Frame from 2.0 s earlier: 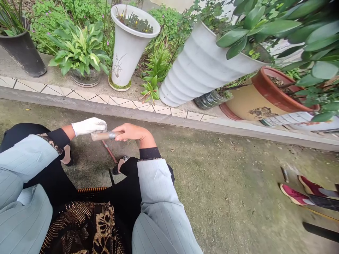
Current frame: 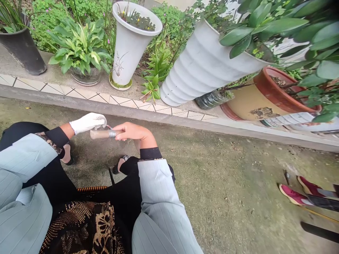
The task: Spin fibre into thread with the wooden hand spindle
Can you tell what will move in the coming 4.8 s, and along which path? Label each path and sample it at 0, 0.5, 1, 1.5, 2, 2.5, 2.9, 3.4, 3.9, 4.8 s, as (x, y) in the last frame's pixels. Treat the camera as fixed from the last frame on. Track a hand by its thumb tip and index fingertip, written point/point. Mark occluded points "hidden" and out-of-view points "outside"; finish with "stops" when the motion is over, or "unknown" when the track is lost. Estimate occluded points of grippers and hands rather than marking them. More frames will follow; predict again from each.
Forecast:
wooden stick wound with grey thread: (113, 133) (122, 127) (109, 143) (115, 118) (95, 146) (111, 126) (98, 148) (115, 120) (107, 139) (105, 147)
thin reddish-brown spindle rod: (110, 128) (119, 132) (110, 130) (109, 139) (104, 133) (112, 139) (105, 134) (111, 139) (109, 137) (106, 134)
left hand: (106, 122)/(105, 126) (105, 129)/(104, 133) (103, 119)/(101, 123) (98, 145)/(97, 148) (89, 133)/(90, 136) (98, 148)/(98, 150) (91, 138)/(91, 140) (98, 145)/(98, 149) (95, 140)/(94, 144) (93, 140)/(93, 140)
right hand: (115, 140)/(111, 136) (124, 131)/(125, 132) (113, 148)/(110, 147) (112, 123)/(112, 120) (98, 153)/(93, 148) (111, 130)/(112, 128) (101, 154)/(96, 149) (114, 125)/(115, 123) (107, 148)/(101, 141) (109, 150)/(108, 148)

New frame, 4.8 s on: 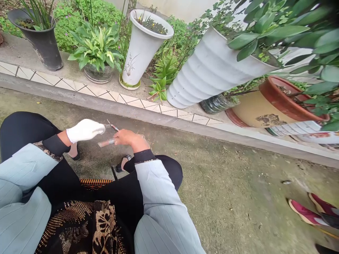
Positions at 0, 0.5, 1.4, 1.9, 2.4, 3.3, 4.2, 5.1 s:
wooden stick wound with grey thread: (112, 141) (129, 114) (126, 112) (113, 148) (125, 114) (131, 110) (108, 134) (117, 131)
thin reddish-brown spindle rod: (115, 128) (121, 132) (120, 132) (116, 129) (120, 133) (120, 133) (111, 126) hidden
left hand: (102, 131)/(101, 132) (107, 138)/(106, 142) (106, 136)/(105, 140) (102, 131)/(101, 133) (107, 138)/(105, 141) (107, 130)/(106, 134) (103, 128)/(101, 130) (107, 132)/(106, 136)
right hand: (116, 144)/(115, 142) (127, 117)/(126, 117) (125, 116)/(124, 117) (118, 151)/(117, 151) (123, 119)/(124, 120) (129, 114)/(128, 118) (110, 139)/(108, 137) (115, 138)/(112, 134)

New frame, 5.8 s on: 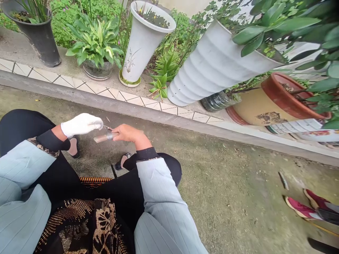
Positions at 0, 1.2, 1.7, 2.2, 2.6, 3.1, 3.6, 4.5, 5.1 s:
wooden stick wound with grey thread: (111, 135) (138, 94) (122, 118) (142, 98) (122, 127) (141, 98) (120, 129) (121, 127) (134, 104)
thin reddish-brown spindle rod: (110, 128) (125, 119) (123, 119) (122, 118) (121, 118) (126, 120) (120, 115) (119, 118) (125, 119)
left hand: (100, 126)/(99, 128) (114, 113)/(112, 119) (112, 117)/(108, 120) unknown
right hand: (114, 140)/(114, 139) (136, 96)/(133, 101) (124, 123)/(125, 124) (137, 101)/(136, 103) (125, 130)/(125, 131) (138, 101)/(138, 105) (124, 133)/(123, 133) (124, 130)/(123, 131) (132, 107)/(132, 109)

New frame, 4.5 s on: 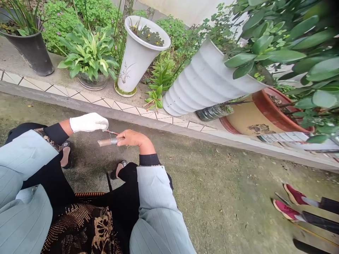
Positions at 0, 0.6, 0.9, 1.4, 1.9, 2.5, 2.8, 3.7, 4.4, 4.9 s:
wooden stick wound with grey thread: (115, 141) (128, 117) (117, 135) (122, 127) (116, 139) (130, 113) (115, 141) (119, 139) (123, 122) (121, 126)
thin reddish-brown spindle rod: (113, 133) (119, 135) (118, 134) (115, 132) (114, 133) (117, 134) (114, 135) (117, 133) (117, 129) (111, 130)
left hand: (106, 127)/(103, 131) (108, 135)/(105, 139) (107, 131)/(103, 133) (110, 128)/(108, 131) (108, 132)/(105, 135) (110, 132)/(107, 136) (108, 135)/(104, 138) (107, 137)/(104, 140) (109, 133)/(107, 137) (109, 127)/(107, 130)
right hand: (118, 145)/(118, 145) (126, 121)/(127, 122) (120, 140)/(120, 139) (120, 131)/(118, 129) (119, 142)/(120, 143) (127, 118)/(127, 120) (118, 145)/(119, 145) (122, 143)/(123, 144) (124, 126)/(125, 127) (120, 131)/(118, 129)

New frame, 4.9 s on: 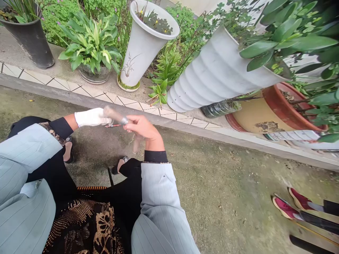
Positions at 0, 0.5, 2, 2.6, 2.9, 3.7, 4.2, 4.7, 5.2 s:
wooden stick wound with grey thread: (124, 121) (123, 124) (147, 105) (115, 137) (136, 108) (153, 102) (118, 131) (136, 108) (116, 137)
thin reddish-brown spindle rod: (114, 126) (121, 119) hidden (108, 125) (104, 129) (106, 127) (97, 132) stops
right hand: (123, 127)/(121, 124) (125, 129)/(126, 129) (143, 106)/(140, 110) (119, 141)/(117, 140) (133, 111)/(133, 115) (144, 108)/(138, 108) (122, 136)/(122, 136) (132, 111)/(132, 114) (120, 142)/(119, 141)

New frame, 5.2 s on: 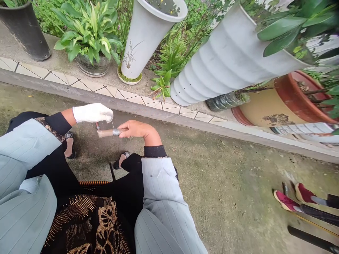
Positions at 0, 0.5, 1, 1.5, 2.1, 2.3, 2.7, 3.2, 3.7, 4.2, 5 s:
wooden stick wound with grey thread: (117, 132) (131, 106) (126, 115) (133, 102) (104, 129) (125, 112) (110, 129) (126, 106) (109, 134) (117, 114) (119, 126)
thin reddish-brown spindle rod: (97, 126) (97, 130) (92, 128) (93, 131) (85, 136) (89, 141) (81, 144) (81, 145) (82, 142) (82, 145) (82, 140)
left hand: (110, 120)/(108, 124) (113, 125)/(111, 128) (113, 115)/(111, 119) (117, 119)/(117, 123) (101, 122)/(100, 125) (102, 133)/(101, 136) (99, 130)/(95, 131) (106, 133)/(102, 136) (100, 129)/(97, 130) (107, 133)/(105, 136) (107, 126)/(106, 129)
right hand: (121, 137)/(120, 136) (129, 110)/(129, 112) (124, 122)/(123, 121) (130, 104)/(130, 107) (104, 136)/(103, 131) (121, 116)/(119, 116) (113, 134)/(112, 131) (123, 109)/(123, 112) (112, 138)/(113, 137) (114, 120)/(114, 116) (115, 132)/(114, 128)

